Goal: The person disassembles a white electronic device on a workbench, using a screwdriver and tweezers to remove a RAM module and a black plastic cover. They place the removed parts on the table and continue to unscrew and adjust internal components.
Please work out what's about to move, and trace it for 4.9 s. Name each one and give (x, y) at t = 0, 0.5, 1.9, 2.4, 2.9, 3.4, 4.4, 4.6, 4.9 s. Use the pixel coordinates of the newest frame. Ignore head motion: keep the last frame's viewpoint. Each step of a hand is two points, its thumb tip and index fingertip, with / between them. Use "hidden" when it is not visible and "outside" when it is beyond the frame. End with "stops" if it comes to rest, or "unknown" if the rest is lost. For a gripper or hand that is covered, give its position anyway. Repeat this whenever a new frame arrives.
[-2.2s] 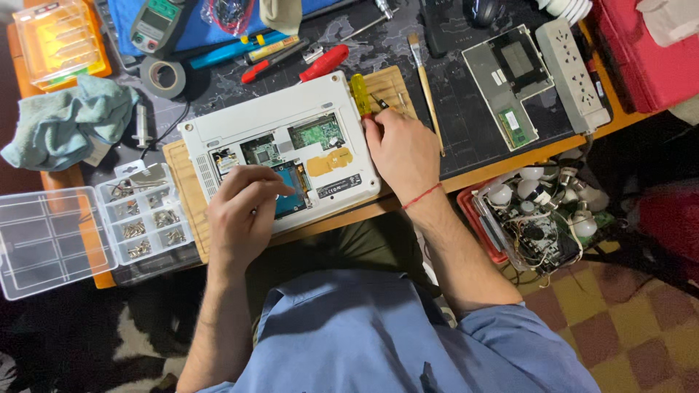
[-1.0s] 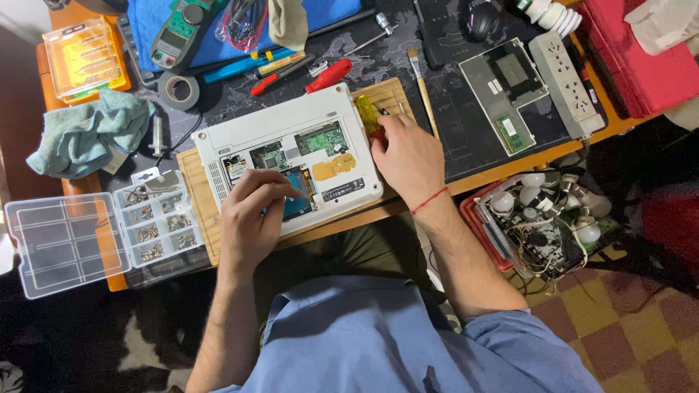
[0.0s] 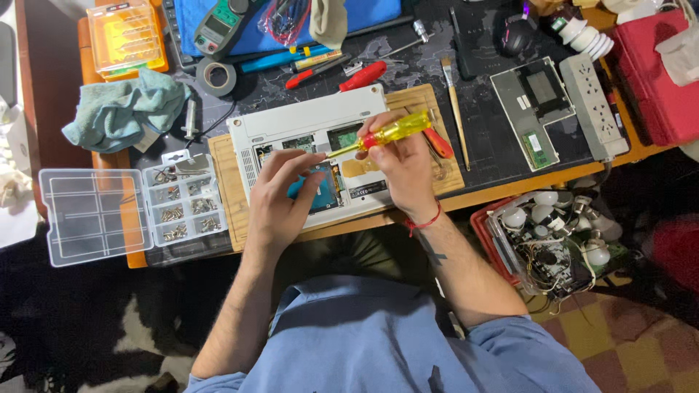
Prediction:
yellow-handled screwdriver: (382, 135) (389, 166) (390, 176) (394, 178) (398, 184) (393, 190) (387, 196) stops
left hand: (318, 172)/(323, 156) (322, 178)/(325, 171) (302, 168)/(315, 164) (275, 172)/(288, 167) (264, 179)/(276, 172) stops
right hand: (369, 145)/(374, 129) (333, 175)/(326, 166) (339, 161)/(334, 161) (344, 170)/(344, 162) (351, 173)/(353, 178) (348, 175)/(353, 181) stops

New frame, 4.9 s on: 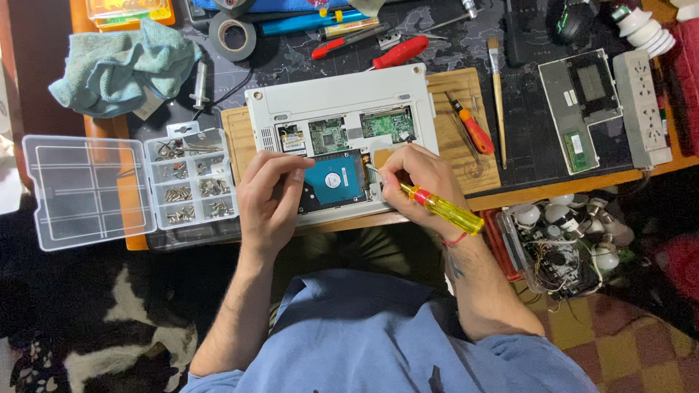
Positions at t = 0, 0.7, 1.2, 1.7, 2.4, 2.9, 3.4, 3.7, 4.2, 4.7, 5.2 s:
yellow-handled screwdriver: (426, 199) (424, 202) (425, 205) (434, 201) (426, 110) (431, 113) (428, 132) (428, 128) (420, 152) (438, 131) (495, 101)
right hand: (383, 172)/(391, 179) (384, 175)/(389, 179) (383, 177)/(390, 183) (383, 181)/(384, 176) (388, 119)/(379, 130) (393, 118)/(393, 132) (383, 137)/(387, 142) (385, 133)/(389, 142) (380, 149)/(386, 155) (392, 123)/(391, 121) (471, 117)/(484, 149)

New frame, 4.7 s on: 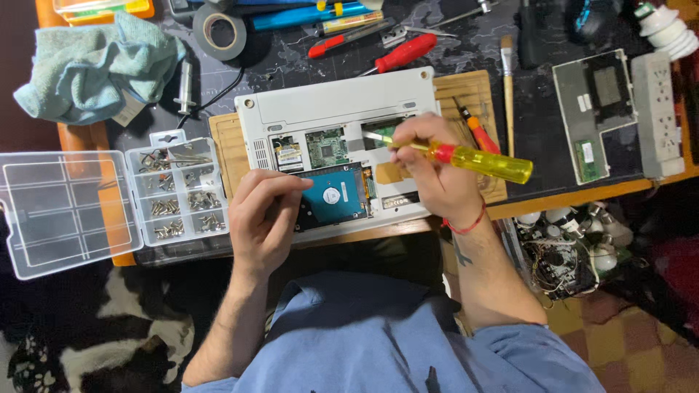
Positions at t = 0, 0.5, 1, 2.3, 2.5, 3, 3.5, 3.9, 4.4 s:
yellow-handled screwdriver: (450, 154) (501, 112) (454, 124) (443, 120) stops
metal tweezers: (472, 145) (472, 145) (472, 145) (472, 145) (472, 145) (471, 147) (464, 151) (460, 151) (454, 166)
right hand: (400, 143)/(398, 139) (484, 134)/(496, 167) (455, 155)/(469, 165) (503, 153)/(505, 154) (511, 159)/(513, 157) (484, 170)/(493, 174) (476, 172)/(485, 177) (472, 173)/(481, 175) (468, 185)/(471, 190)

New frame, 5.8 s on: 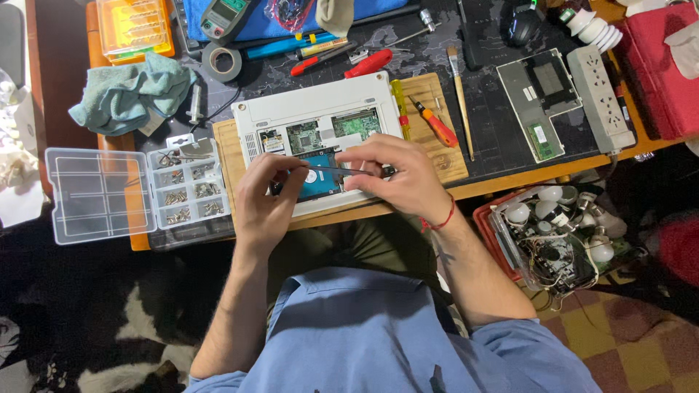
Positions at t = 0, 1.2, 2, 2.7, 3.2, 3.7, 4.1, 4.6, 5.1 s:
metal tweezers: (341, 170) (358, 130) (364, 133) (371, 142) (361, 152) (368, 147) (367, 146) (367, 141) (367, 138)
left hand: (304, 166)/(307, 165) (284, 144)/(291, 139) (282, 162)/(290, 158) stops
right hand: (342, 182)/(340, 158) (346, 137)/(348, 131) (344, 137)/(347, 130) (354, 142)/(370, 128) (348, 149)/(364, 154) (351, 144)/(366, 150) (349, 143)/(366, 148) (350, 137)/(368, 141) (354, 137)/(370, 136)

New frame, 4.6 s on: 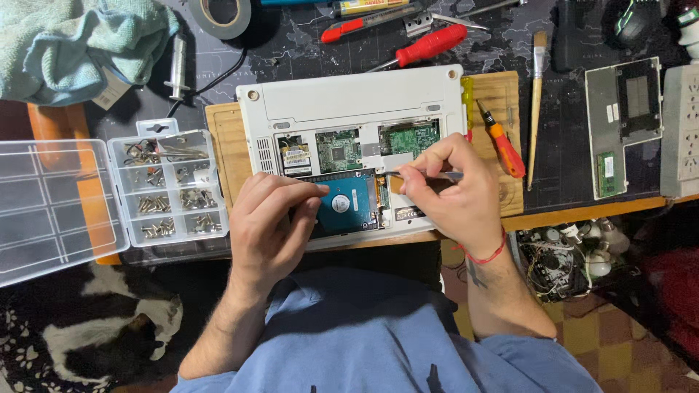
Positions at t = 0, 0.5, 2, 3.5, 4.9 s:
metal tweezers: (426, 175) (426, 168) (426, 171) (516, 152) (497, 173)
small metal screwdriver bit: (478, 104) (478, 104) (478, 104) hidden (492, 112)
left hand: (315, 198)/(325, 191) (314, 198)/(324, 193) (315, 197)/(325, 192) (315, 198)/(328, 194) (448, 242)/(449, 238)
right hand: (403, 164)/(429, 178) (408, 163)/(433, 169) (406, 164)/(430, 172) (525, 156)/(533, 123) (510, 164)/(531, 163)

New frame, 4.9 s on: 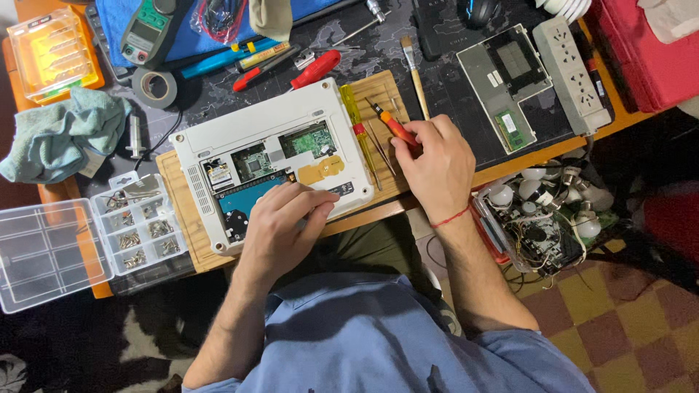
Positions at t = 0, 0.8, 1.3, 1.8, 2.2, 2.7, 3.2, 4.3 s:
orange and red bit screwdriver: (398, 129) (309, 196) (338, 207) (368, 178) (369, 172) (370, 171) (372, 167) (370, 173)
small metal screwdriver bit: (368, 102) (339, 185) (373, 172) (395, 153) (408, 142) (416, 142) hidden hidden
small metal screwdriver bit: (393, 104) (393, 104) (393, 104) (393, 104) (393, 104) (393, 104) (394, 102) (383, 127)
left hand: (330, 203)/(333, 201) (320, 210)/(325, 202) (343, 223)/(338, 210) (371, 191)/(367, 185) (372, 185)/(367, 177) stops
right hand: (396, 138)/(408, 131) (342, 184)/(341, 184) (381, 162)/(375, 165) (432, 139)/(428, 128) (412, 144)/(416, 140) (421, 122)/(422, 121) (397, 103)/(403, 102) (390, 120)/(382, 118)

